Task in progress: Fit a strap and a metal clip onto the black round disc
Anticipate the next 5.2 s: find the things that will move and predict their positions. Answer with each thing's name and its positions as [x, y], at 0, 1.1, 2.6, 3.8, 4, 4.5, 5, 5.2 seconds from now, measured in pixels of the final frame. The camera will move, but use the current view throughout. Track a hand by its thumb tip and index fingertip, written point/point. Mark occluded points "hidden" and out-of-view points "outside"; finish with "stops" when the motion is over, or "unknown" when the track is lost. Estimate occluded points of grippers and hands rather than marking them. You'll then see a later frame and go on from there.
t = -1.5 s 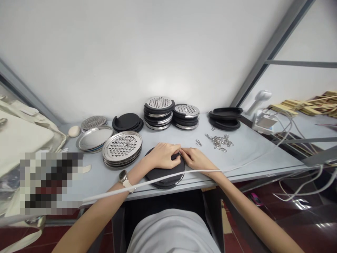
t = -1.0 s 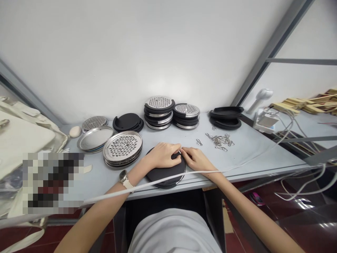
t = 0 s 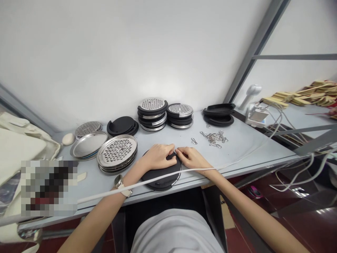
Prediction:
right hand: [177, 151]/[179, 160] [176, 151]/[176, 159] [178, 152]/[180, 160] [176, 152]/[185, 159] [176, 152]/[180, 159] [175, 151]/[177, 158] [176, 150]/[175, 157] [176, 150]/[174, 156]

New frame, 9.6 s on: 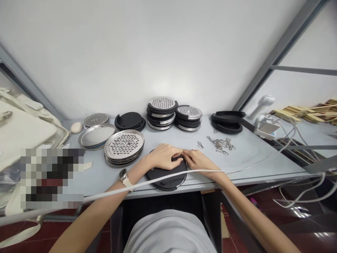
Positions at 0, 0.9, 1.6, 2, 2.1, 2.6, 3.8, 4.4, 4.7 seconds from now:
left hand: [181, 160]/[176, 160] [181, 158]/[175, 159] [181, 157]/[175, 158] [183, 153]/[181, 152] [183, 152]/[181, 153] [181, 150]/[180, 151] [181, 157]/[182, 147] [181, 157]/[176, 154] [180, 159]/[174, 157]
right hand: [183, 154]/[180, 160] [183, 154]/[184, 161] [185, 152]/[185, 156] [185, 152]/[186, 155] [185, 152]/[186, 156] [185, 153]/[185, 156] [185, 153]/[180, 151] [185, 156]/[182, 154] [185, 157]/[183, 154]

